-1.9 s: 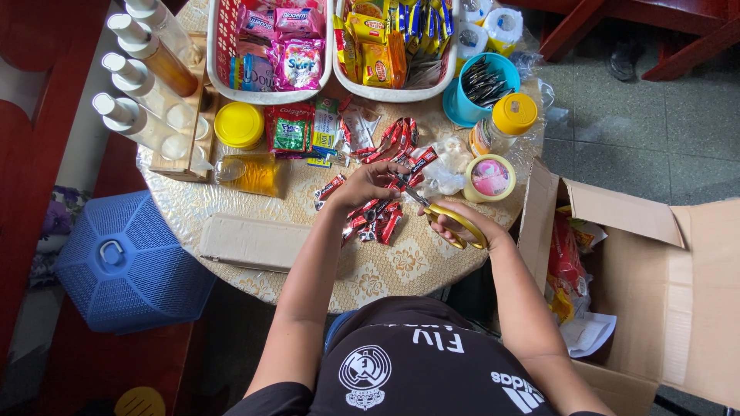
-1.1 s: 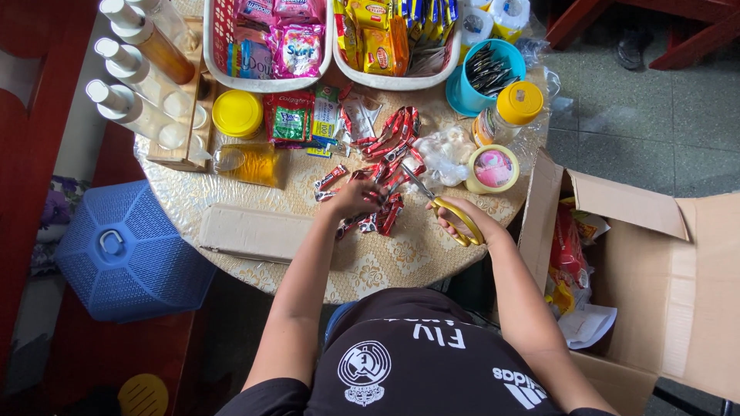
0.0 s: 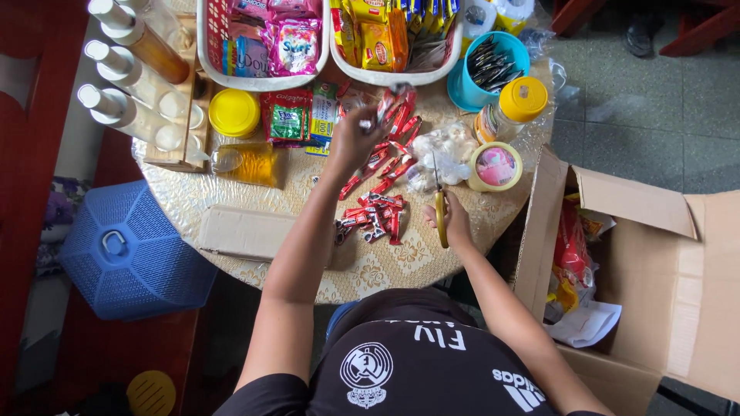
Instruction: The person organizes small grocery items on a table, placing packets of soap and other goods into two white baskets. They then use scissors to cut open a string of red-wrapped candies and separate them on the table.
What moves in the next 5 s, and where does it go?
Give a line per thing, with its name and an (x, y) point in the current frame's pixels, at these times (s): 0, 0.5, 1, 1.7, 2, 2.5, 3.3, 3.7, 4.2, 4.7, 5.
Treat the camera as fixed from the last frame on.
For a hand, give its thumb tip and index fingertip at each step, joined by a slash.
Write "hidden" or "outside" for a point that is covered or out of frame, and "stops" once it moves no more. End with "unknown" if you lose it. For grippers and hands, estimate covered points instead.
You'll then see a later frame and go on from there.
gold-handled scissors: (439, 206) (438, 180) (473, 143) (397, 206) (395, 212) (378, 235) (421, 212) (418, 211) (418, 212) (412, 215) (412, 218)
strip of red candy packets: (384, 136) (390, 119) (401, 150) (366, 173) (365, 176) (365, 164) (372, 169) (371, 173) (369, 175) (364, 177) (355, 174)
left hand: (388, 128)/(377, 108) (397, 35)/(379, 9) (351, 121)/(351, 116) (359, 211)/(345, 215) (375, 218)/(388, 203) (390, 169)/(391, 172) (376, 168)/(391, 149) (378, 191)/(392, 158) (377, 192)/(389, 166) (379, 198)/(391, 173) (375, 204)/(377, 190)
right hand: (425, 207)/(435, 193) (417, 188)/(430, 165) (435, 151)/(473, 132) (376, 212)/(383, 198) (375, 221)/(381, 204) (366, 241)/(367, 218) (412, 235)/(398, 200) (411, 213)/(397, 206) (412, 220)/(399, 213) (411, 212)/(398, 219) (406, 216)/(402, 228)

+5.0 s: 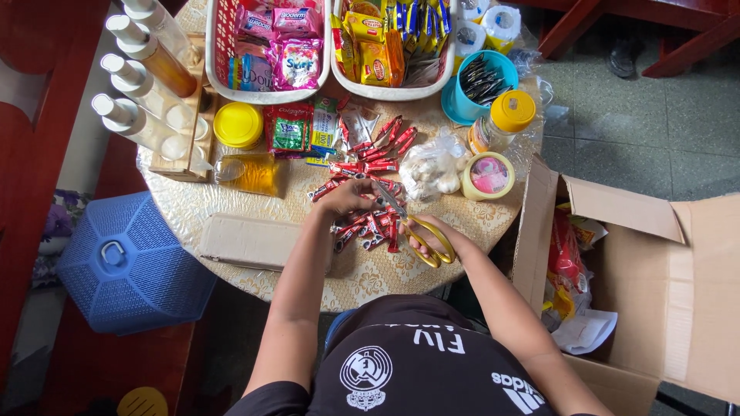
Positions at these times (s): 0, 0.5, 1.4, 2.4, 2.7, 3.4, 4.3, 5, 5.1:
gold-handled scissors: (413, 223) (428, 200) (415, 217) (415, 211) (415, 213) (415, 218) (452, 167) (414, 208) (413, 207)
strip of red candy packets: (358, 180) (356, 180) (366, 174) (375, 174) (373, 176) (356, 180) (382, 174) (371, 170) (370, 170)
left hand: (377, 210)/(380, 197) (389, 223)/(387, 193) (366, 171)/(371, 152) (378, 192)/(387, 168) (377, 193)/(386, 169) (371, 223)/(382, 208) (390, 194)/(402, 161) (373, 183)/(384, 157) (376, 184)/(387, 159)
right hand: (407, 221)/(404, 233) (406, 208)/(411, 192) (407, 226)/(394, 212) (416, 206)/(415, 224) (417, 205)/(403, 221) (413, 214)/(404, 223) (432, 169)/(435, 161) (412, 215)/(405, 214) (414, 205)/(407, 216)

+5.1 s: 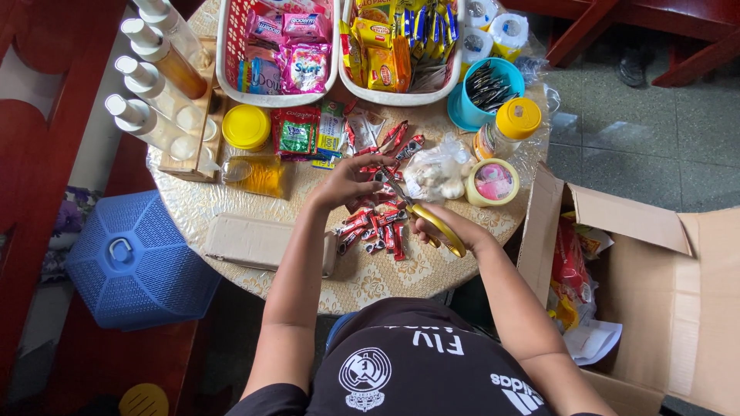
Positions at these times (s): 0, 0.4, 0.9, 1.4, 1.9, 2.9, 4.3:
gold-handled scissors: (417, 210) (416, 211) (417, 212) (418, 212) (417, 218) (419, 178) (417, 210)
left hand: (381, 187)/(392, 162) (384, 190)/(391, 167) (385, 193)/(397, 167) (386, 191)/(397, 165) (388, 199)/(400, 177) (414, 181)/(412, 146) (374, 191)/(390, 155)
right hand: (419, 208)/(412, 219) (421, 203)/(417, 224) (419, 212)/(412, 220) (423, 205)/(413, 220) (415, 210)/(402, 221) (393, 193)/(400, 168) (419, 221)/(410, 225)

